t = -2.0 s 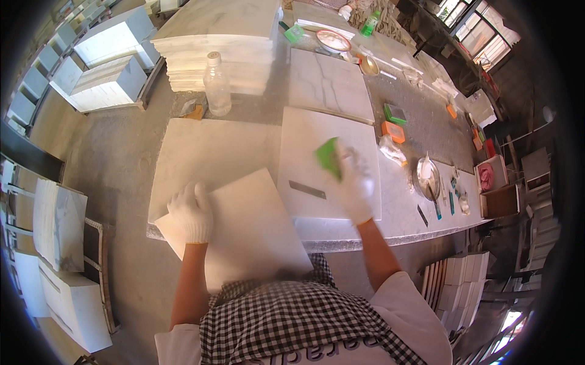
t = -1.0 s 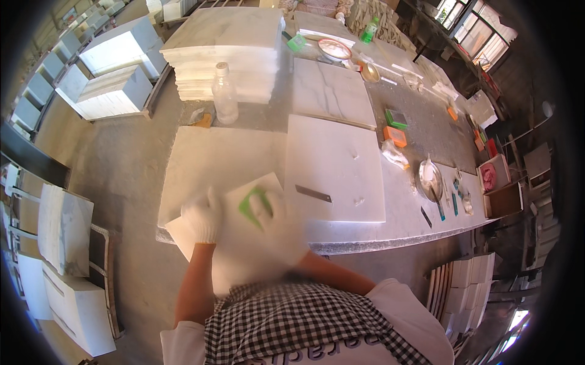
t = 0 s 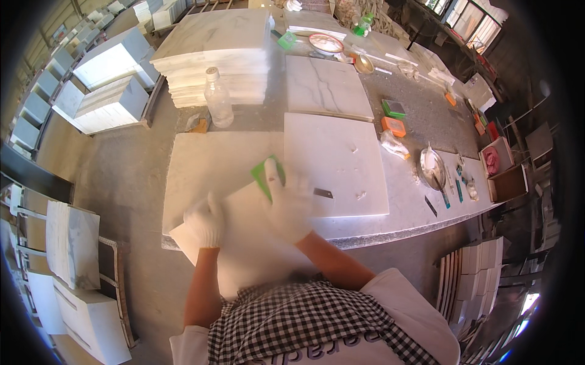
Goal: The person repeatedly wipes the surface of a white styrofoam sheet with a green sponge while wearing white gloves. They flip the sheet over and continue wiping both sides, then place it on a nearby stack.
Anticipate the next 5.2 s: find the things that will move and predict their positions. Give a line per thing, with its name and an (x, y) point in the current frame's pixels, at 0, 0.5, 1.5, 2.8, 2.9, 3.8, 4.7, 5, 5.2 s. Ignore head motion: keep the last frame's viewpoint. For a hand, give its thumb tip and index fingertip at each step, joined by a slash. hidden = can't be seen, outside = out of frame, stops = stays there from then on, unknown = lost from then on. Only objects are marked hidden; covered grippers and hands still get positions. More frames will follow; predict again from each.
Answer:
green sponge: (269, 177) (236, 194) (241, 191) (271, 177) (246, 203) (234, 182) (267, 158) (255, 170) (292, 146)
right hand: (258, 198)/(262, 170) (246, 199)/(246, 171) (247, 203)/(245, 175) (268, 197)/(272, 170) (251, 220)/(246, 192) (241, 183)/(239, 173) (264, 163)/(268, 160) (256, 178)/(257, 171) (294, 151)/(294, 141)

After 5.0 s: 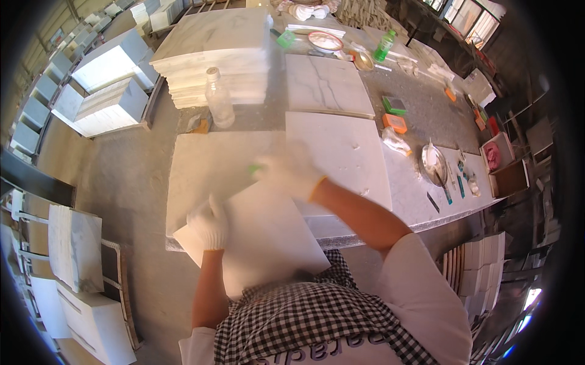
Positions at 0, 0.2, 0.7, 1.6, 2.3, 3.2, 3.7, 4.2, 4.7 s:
white square sheet: (256, 236) (256, 235) (255, 235) (254, 241) (253, 230) (184, 212) (172, 204) (176, 209) (175, 232)
green sponge: (258, 170) (294, 145) (296, 195) (336, 144) stops
left hand: (211, 196)/(214, 217) (211, 196)/(213, 216) (211, 197)/(213, 216) (199, 219)/(188, 215) (195, 250)/(208, 245) (95, 201)/(93, 197) (107, 194)/(109, 182) (103, 202)/(113, 184) (112, 242)/(124, 221)
right hand: (259, 177)/(260, 171) (296, 150)/(296, 140) (296, 204)/(302, 178) (332, 235)/(332, 229) (288, 201)/(290, 184) (235, 250)/(226, 225) (218, 230)/(234, 210) (233, 242)/(238, 224) (232, 250)/(234, 229)

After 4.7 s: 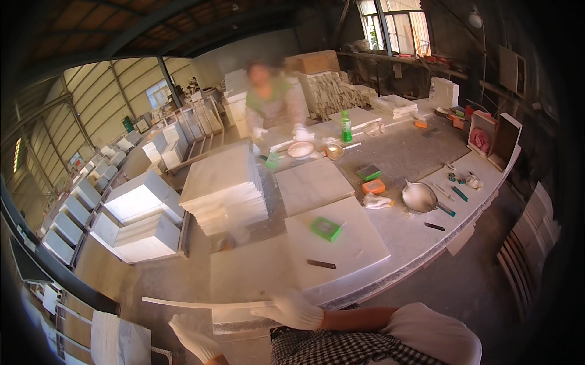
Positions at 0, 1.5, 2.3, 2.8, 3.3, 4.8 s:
white square sheet: (215, 304) hidden hidden hidden (260, 319) (251, 314)
left hand: (168, 321)/(177, 312) (335, 289)/(338, 284) (438, 258)/(434, 262) (362, 256)/(364, 259) (252, 352)/(271, 347) (275, 355)/(278, 347)
right hand: (255, 311)/(257, 301) (359, 294)/(362, 281) (362, 264)/(376, 250) (375, 264)/(382, 252) (366, 278)/(368, 260) outside/(222, 362)

